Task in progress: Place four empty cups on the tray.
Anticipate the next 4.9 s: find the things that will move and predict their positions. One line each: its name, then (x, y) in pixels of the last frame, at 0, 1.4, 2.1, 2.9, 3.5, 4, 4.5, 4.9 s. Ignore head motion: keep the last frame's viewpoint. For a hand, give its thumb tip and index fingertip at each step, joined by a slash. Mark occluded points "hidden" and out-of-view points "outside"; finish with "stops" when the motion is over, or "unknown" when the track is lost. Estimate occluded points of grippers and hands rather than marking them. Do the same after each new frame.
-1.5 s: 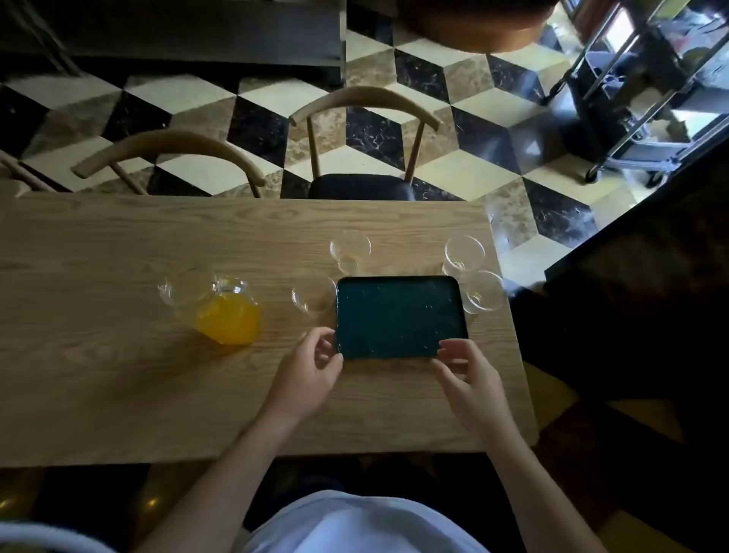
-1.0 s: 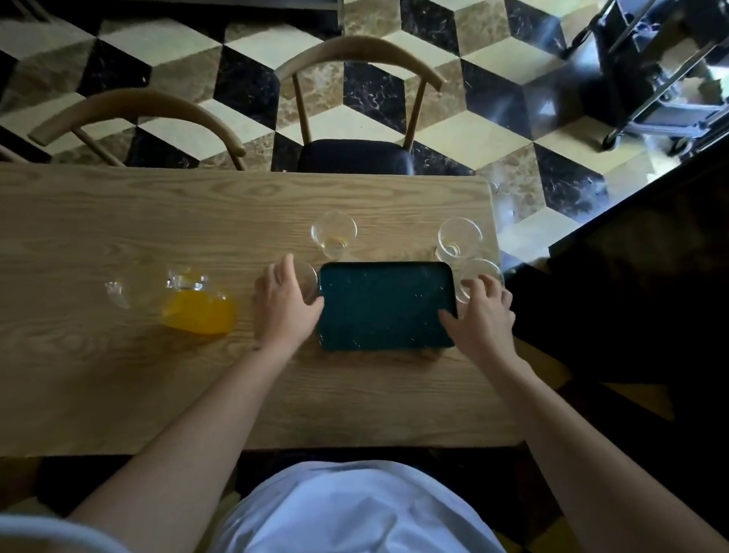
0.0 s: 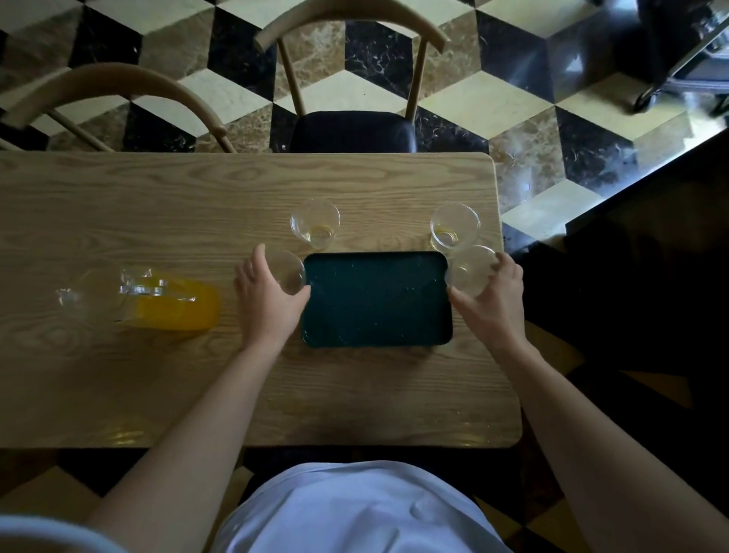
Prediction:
clear plastic cup: (286, 274) (352, 327) (352, 327) (346, 330) stops
clear plastic cup: (472, 271) (403, 325) stops
clear plastic cup: (316, 223) (316, 223) (316, 223) (316, 223) (324, 219) (346, 236) (358, 259) (361, 255)
clear plastic cup: (453, 227) (453, 227) (453, 227) (453, 227) (445, 221) (418, 234) (397, 255) (395, 253)
left hand: (310, 286)/(260, 246) (366, 353)/(341, 298) (369, 353)/(340, 293) (328, 247)/(285, 205) (337, 237)/(311, 190) (363, 256)/(332, 204) (373, 278)/(347, 228) (374, 273)/(348, 221)
right hand: (448, 287)/(494, 252) (393, 348)/(423, 295) (391, 350)/(422, 295) (431, 240)/(463, 200) (430, 239)/(463, 192) (402, 254)/(438, 194) (381, 274)/(408, 217) (376, 274)/(406, 218)

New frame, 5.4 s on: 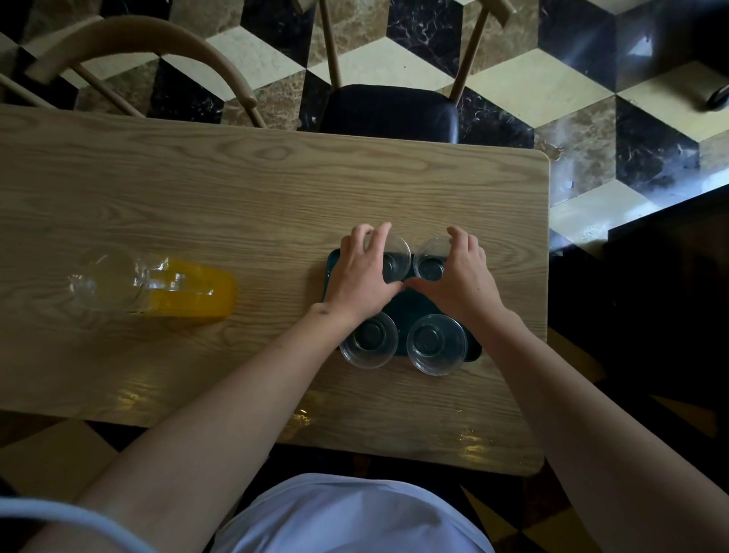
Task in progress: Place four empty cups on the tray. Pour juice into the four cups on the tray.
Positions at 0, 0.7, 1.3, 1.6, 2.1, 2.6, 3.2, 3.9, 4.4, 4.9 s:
clear plastic cup: (393, 259) (378, 264) stops
ribbed glass pitcher: (158, 285) (158, 285) (158, 285) (158, 285) (154, 291) (150, 306) (228, 297) (631, 497) (541, 467) (507, 452)
left hand: (407, 282)/(385, 223) (376, 243)/(343, 211) (269, 323)/(260, 303) (171, 350)/(162, 334) (65, 303)/(95, 292) (28, 299)/(102, 290) (63, 268)/(161, 255) (480, 424)/(544, 393) (435, 408)/(493, 407) (412, 397)/(471, 408)
right hand: (405, 280)/(454, 226) (427, 249)/(472, 217) (340, 335)/(360, 289) (250, 352)/(257, 302) (143, 291)/(168, 289) (106, 298)/(124, 298) (211, 314)/(212, 325) outside (587, 461)/(588, 496) (511, 409)/(517, 438)

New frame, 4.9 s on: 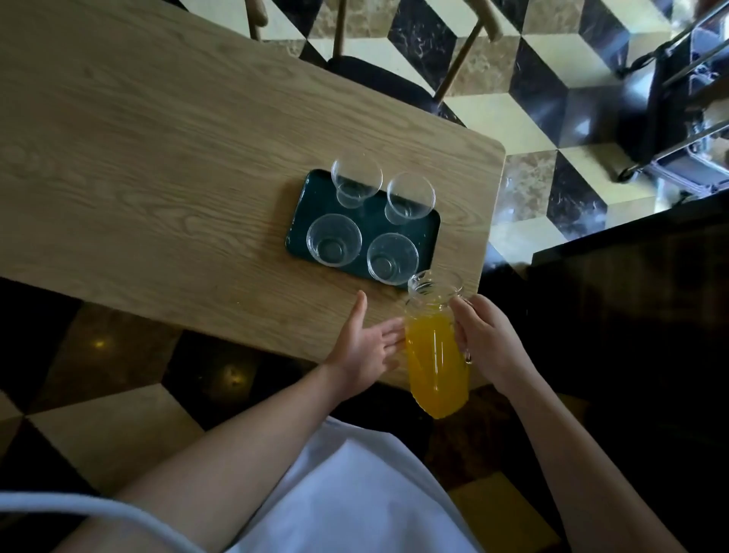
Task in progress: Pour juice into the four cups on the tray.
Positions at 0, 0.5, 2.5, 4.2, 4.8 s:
ribbed glass pitcher: (437, 345) (438, 340) (441, 342) (442, 332) (441, 319)
left hand: (366, 293)/(411, 322) (363, 287)/(416, 320) (366, 290)/(415, 324) (373, 282)/(413, 317) (387, 265)/(411, 298)
right hand: (451, 294)/(450, 321) (438, 274)/(444, 299) (429, 270)/(435, 292) (428, 258)/(431, 281) (452, 250)/(448, 274)

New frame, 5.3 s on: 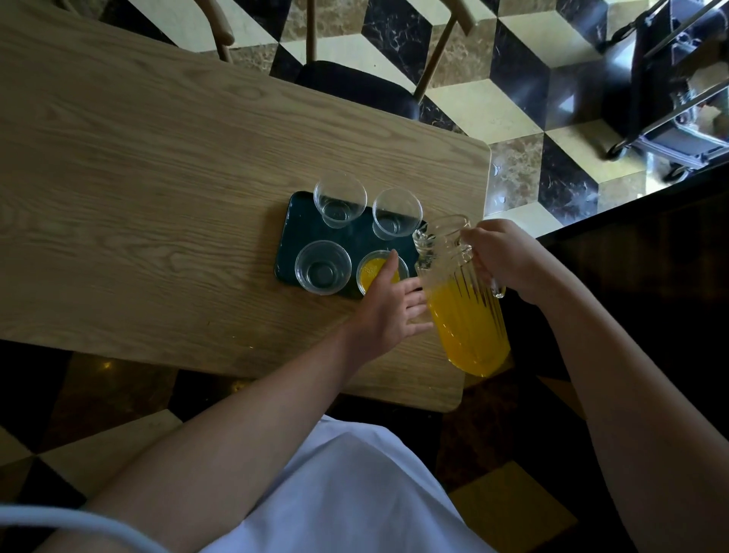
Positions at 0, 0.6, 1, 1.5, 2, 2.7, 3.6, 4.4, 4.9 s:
ribbed glass pitcher: (461, 300) (458, 279) (457, 277) (459, 273) (462, 271) (466, 271) (472, 271) (455, 259) (431, 242)
left hand: (399, 252)/(428, 283) (391, 235)/(425, 269) (392, 232)/(430, 267) (392, 228)/(427, 266) (391, 231)/(428, 266) (394, 233)/(430, 267) (392, 234)/(431, 268) (388, 221)/(416, 256) (361, 208)/(394, 243)
right hand: (462, 229)/(469, 252) (447, 208)/(456, 229) (440, 204)/(452, 221) (436, 201)/(450, 215) (435, 199)/(448, 210) (434, 199)/(446, 205) (436, 198)/(450, 207) (445, 187)/(458, 197) (414, 166)/(426, 176)

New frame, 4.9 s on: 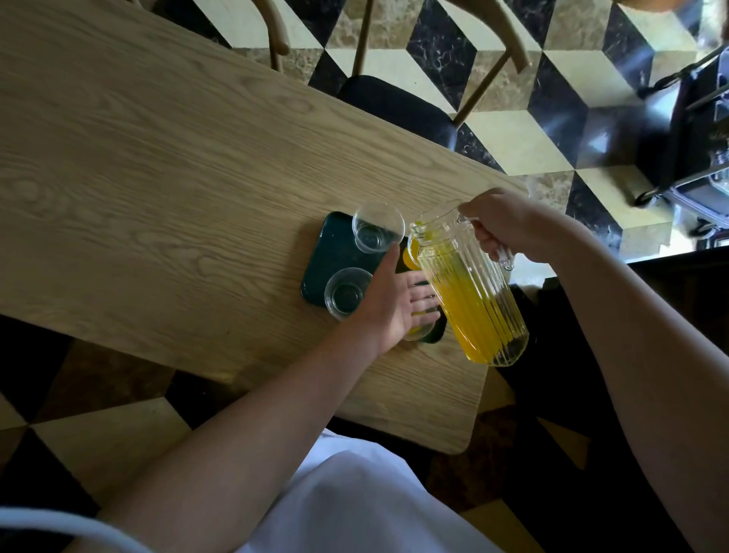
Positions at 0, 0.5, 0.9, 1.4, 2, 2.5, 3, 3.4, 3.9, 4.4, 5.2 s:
ribbed glass pitcher: (469, 291) (457, 279) (456, 278) (454, 282) (456, 283) (456, 281) (458, 284) (456, 284) (444, 280) (454, 305) (421, 373)
left hand: (402, 245)/(426, 281) (389, 259)/(416, 275) (391, 268)/(426, 275) (386, 272)/(420, 280) (388, 272)/(418, 280) (386, 270)/(416, 280) (387, 273)/(409, 284) (385, 272)/(407, 283) (378, 259)/(405, 271) (381, 280)/(409, 284) (352, 349)/(381, 350)
right hand: (462, 212)/(475, 226) (433, 206)/(439, 217) (424, 207)/(430, 214) (418, 211)/(425, 217) (417, 213)/(420, 220) (417, 212)/(426, 216) (416, 214)/(430, 221) (415, 212)/(428, 220) (425, 201)/(432, 208) (457, 216)/(473, 231) (403, 293)/(407, 312)

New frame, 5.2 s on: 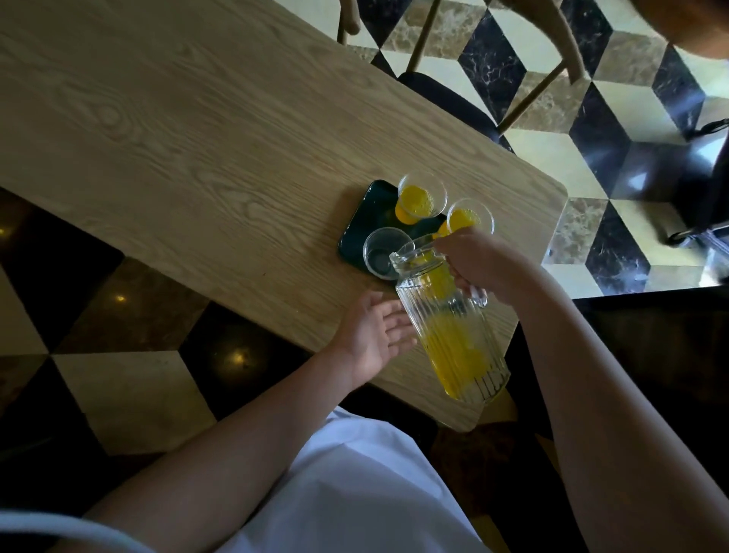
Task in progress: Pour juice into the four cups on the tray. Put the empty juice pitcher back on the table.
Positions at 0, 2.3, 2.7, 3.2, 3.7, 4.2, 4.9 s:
ribbed glass pitcher: (450, 324) (456, 314) (452, 303) (450, 301) (452, 309) (455, 312) (323, 92)
left hand: (383, 299)/(408, 309) (384, 296)/(416, 312) (379, 298)/(418, 306) (378, 297)/(418, 303) (381, 299)/(419, 308) (377, 292)/(412, 300) (253, 104)/(293, 100)
right hand: (443, 247)/(445, 262) (418, 228)/(420, 238) (405, 219)/(412, 231) (400, 221)/(405, 226) (408, 217)/(413, 233) (456, 227)/(460, 237) (379, 41)/(385, 65)

